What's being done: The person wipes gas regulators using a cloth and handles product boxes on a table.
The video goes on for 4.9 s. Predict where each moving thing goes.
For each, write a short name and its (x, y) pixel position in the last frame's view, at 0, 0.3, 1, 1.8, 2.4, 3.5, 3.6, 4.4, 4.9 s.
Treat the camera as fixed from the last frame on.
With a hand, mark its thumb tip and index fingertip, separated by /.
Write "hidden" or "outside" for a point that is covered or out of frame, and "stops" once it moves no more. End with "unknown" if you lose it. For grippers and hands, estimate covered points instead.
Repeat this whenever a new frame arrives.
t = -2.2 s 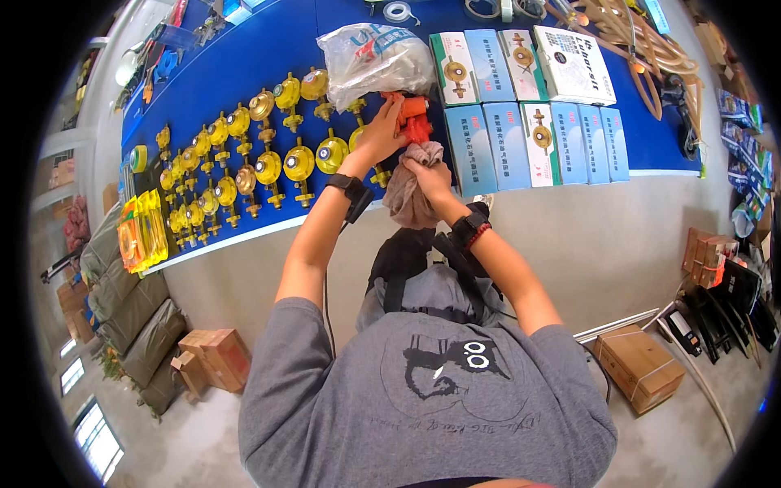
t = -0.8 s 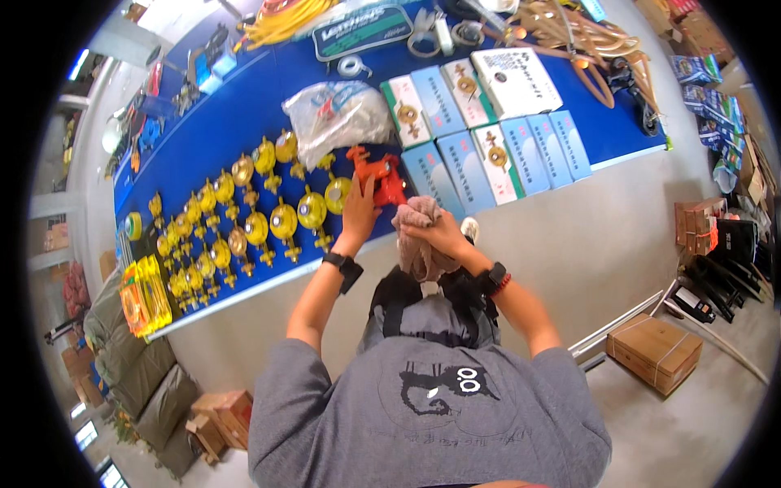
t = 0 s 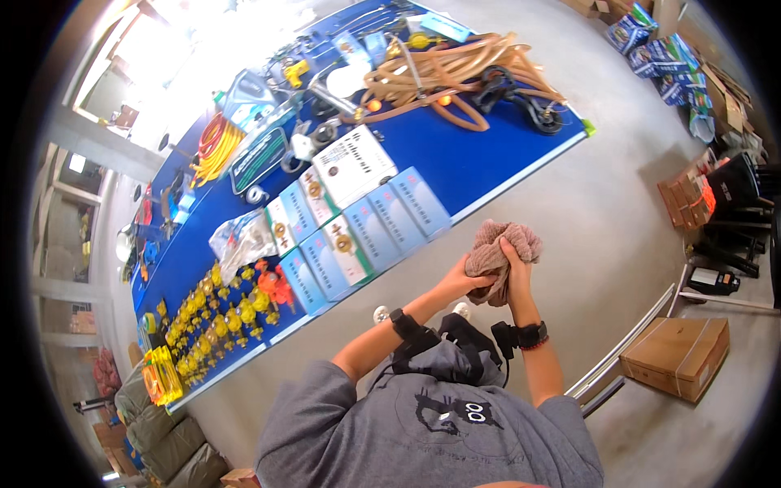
pinkish-brown cloth: (498, 256) (537, 233) (635, 150) (593, 69) outside (467, 13) (471, 13) outside outside
light blue regulator box: (444, 27) (444, 27) (444, 27) (444, 27) (444, 27) (433, 12) (435, 4) (440, 16) outside
left hand: (492, 278)/(483, 256) (528, 245)/(519, 224) (633, 151)/(622, 138) (602, 56)/(592, 55) outside (447, 4)/(437, 21) outside/(436, 9) (446, 8)/(445, 20) outside/(440, 6)
right hand: (504, 240)/(502, 232) (551, 217)/(536, 213) (638, 148)/(629, 146) (589, 66)/(584, 71) outside (443, 6)/(444, 15) (439, 7)/(441, 15) outside outside

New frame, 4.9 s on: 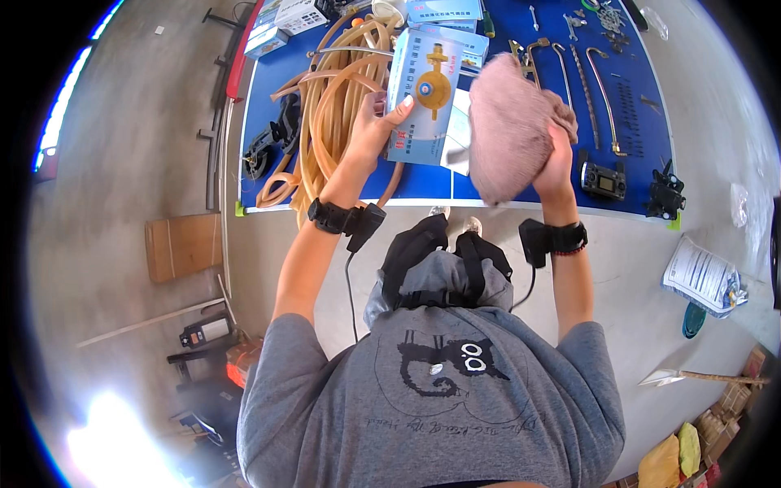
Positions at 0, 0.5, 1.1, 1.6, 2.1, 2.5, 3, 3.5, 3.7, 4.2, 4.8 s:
pinkish-brown cloth: (512, 126) (435, 161) (428, 233) (454, 128) (429, 132) (442, 177) (392, 193) (227, 251) (220, 278) (214, 232) (166, 166)
light blue regulator box: (422, 98) (418, 88) (472, 185) (434, 175) (423, 179) (400, 204) (339, 210) (275, 263) (235, 272) (194, 258) (188, 215)
left hand: (408, 101)/(395, 99) (398, 102)/(393, 105) (440, 220)/(448, 138) (386, 188)/(387, 145) (362, 179)/(404, 156) (351, 200)/(389, 181) (291, 213)/(324, 188) (232, 265)/(256, 236) (215, 282)/(233, 255) (182, 281)/(187, 259) (170, 223)/(183, 210)
right hand: (537, 121)/(516, 103) (432, 183)/(422, 160) (472, 170)/(446, 145) (450, 176)/(434, 152) (432, 152)/(416, 143) (435, 168)/(423, 169) (396, 195)/(385, 185) (240, 269)/(232, 257) (230, 291)/(223, 282) (204, 214)/(206, 216) (164, 161)/(168, 159)

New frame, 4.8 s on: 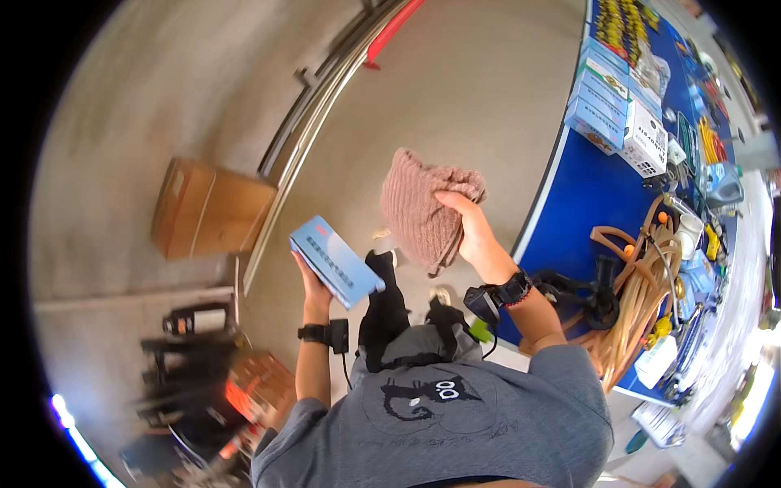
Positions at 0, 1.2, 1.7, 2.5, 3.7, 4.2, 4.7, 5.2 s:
pinkish-brown cloth: (427, 207) (562, 183) (581, 183) (595, 182) (434, 370) (454, 454) outside (615, 444)
light blue regulator box: (336, 261) (570, 178) (589, 158) (597, 152) stops
left hand: (288, 254)/(316, 236) (603, 169)/(598, 167) (551, 128)/(574, 147) (574, 141)/(600, 152) (443, 380)/(455, 380) (461, 466)/(468, 447) outside/(540, 484) (644, 409)/(654, 395)
right hand: (438, 199)/(429, 186) (581, 184)/(578, 181) (594, 178)/(588, 179) (606, 182)/(603, 182) (421, 394)/(435, 389) (448, 469)/(458, 456) outside/(524, 483) (621, 454)/(625, 442)

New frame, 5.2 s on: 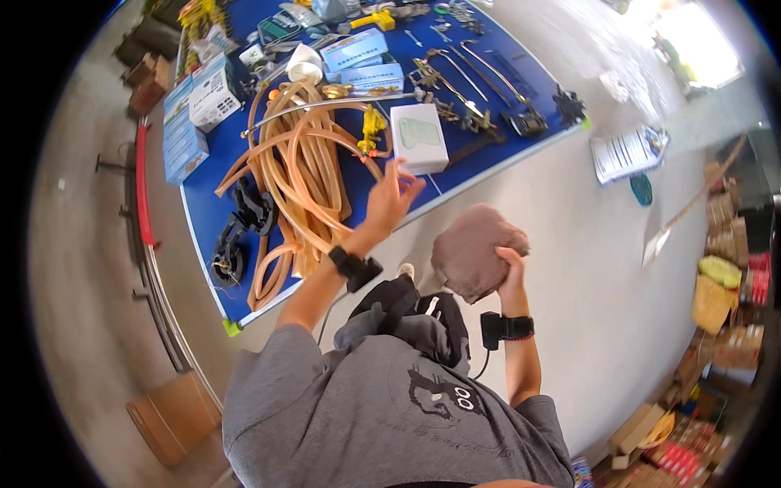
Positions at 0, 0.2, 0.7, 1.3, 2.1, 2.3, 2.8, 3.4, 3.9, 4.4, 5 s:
pinkish-brown cloth: (476, 250) (506, 199) (448, 88) (415, 88) (432, 63) (426, 60) (431, 83) (395, 115) (406, 150) (402, 184) (406, 192)
light blue regulator box: (372, 78) (372, 78) (365, 91) (371, 74) (415, 53) (408, 72) (390, 100) (364, 157) (355, 193) (303, 206) (351, 140)
left hand: (421, 187)/(406, 164) (388, 127)/(376, 120) (349, 76)/(324, 86) (343, 70)/(338, 68) (424, 73)/(403, 36) (418, 89)/(394, 55) (408, 130)/(349, 81) (314, 166)/(295, 152) (326, 199)/(337, 189) (278, 211)/(282, 199) (366, 167)/(299, 163)
right hand: (501, 247)/(497, 228) (535, 191)/(520, 178) (452, 75)/(442, 80) (411, 78)/(409, 81) (436, 69)/(424, 65) (431, 75)/(419, 60) (439, 111)/(424, 90) (413, 116)/(380, 123) (396, 141)/(384, 134) (399, 164)/(383, 165) (396, 143)/(382, 147)

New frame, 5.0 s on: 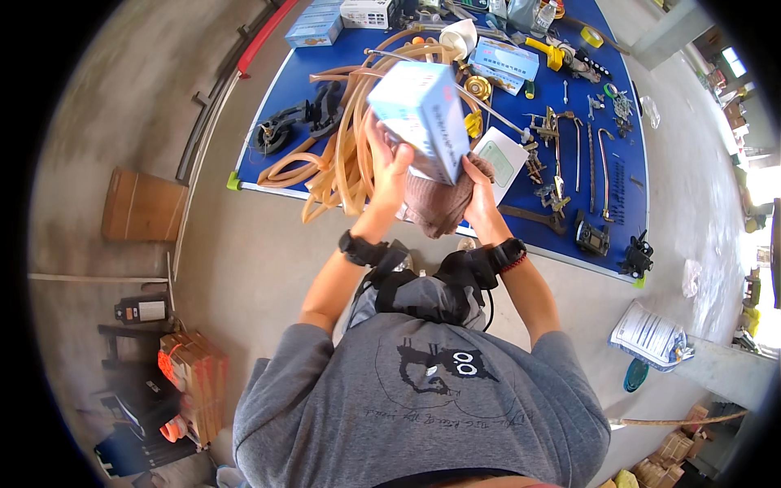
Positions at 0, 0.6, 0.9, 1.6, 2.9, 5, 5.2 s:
pinkish-brown cloth: (439, 201) (457, 202) (443, 217) (463, 202) (350, 59) (367, 55) (440, 156)
light blue regulator box: (421, 120) (464, 144) (459, 168) (404, 176) (322, 41) (306, 47) (306, 47)
left hand: (407, 149)/(371, 105) (451, 170)/(430, 111) (419, 201)/(453, 157) (368, 188)/(385, 144) (306, 51)/(311, 32) (366, 58)/(370, 55) (446, 146)/(445, 139)
right hand: (466, 157)/(454, 150) (493, 153)/(472, 142) (490, 152)/(457, 141) (458, 162)/(446, 158) (354, 36)/(350, 41) (376, 41)/(382, 37) (459, 145)/(452, 139)

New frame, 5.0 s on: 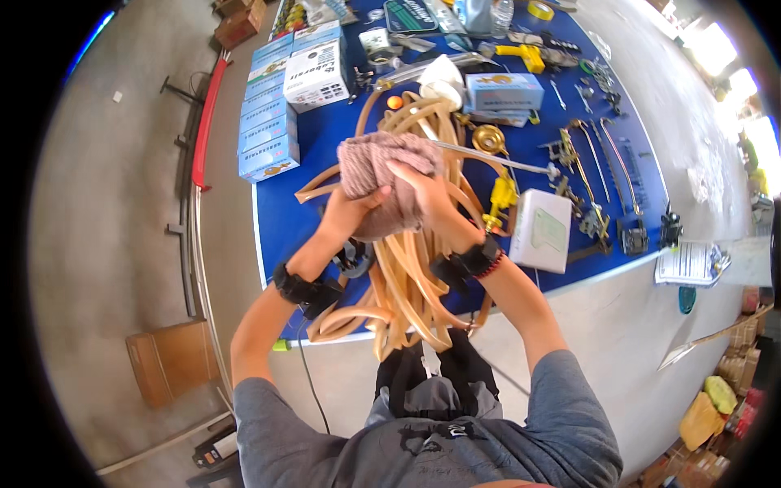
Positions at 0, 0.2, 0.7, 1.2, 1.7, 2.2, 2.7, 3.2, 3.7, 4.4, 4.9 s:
pinkish-brown cloth: (386, 181) (518, 273) (588, 298) (583, 257) (560, 230) (575, 259) (652, 233) (677, 215) (648, 218) (623, 280) (623, 242)
light blue regulator box: (504, 93) (504, 93) (504, 93) (504, 90) (516, 116) (623, 226) (632, 231) (637, 236) (633, 273) (608, 292) (602, 225)
left hand: (386, 186)/(382, 173) (523, 262)/(512, 247) (589, 298)/(583, 274) (483, 108)/(478, 70) (494, 139)/(480, 105) (590, 242)/(599, 201) (615, 277)/(600, 235) (629, 284)/(609, 260) (628, 313)/(600, 297) (609, 280)/(576, 288) (611, 228)/(573, 219)
right hand: (392, 160)/(394, 148) (539, 260)/(520, 246) (601, 294)/(596, 278) (599, 254)/(589, 242) (582, 223)/(562, 215) (593, 212)/(573, 209) (668, 215)/(650, 205) (673, 219)/(674, 206) (650, 218)/(640, 211) (624, 260)/(602, 266) (624, 233)/(608, 224)

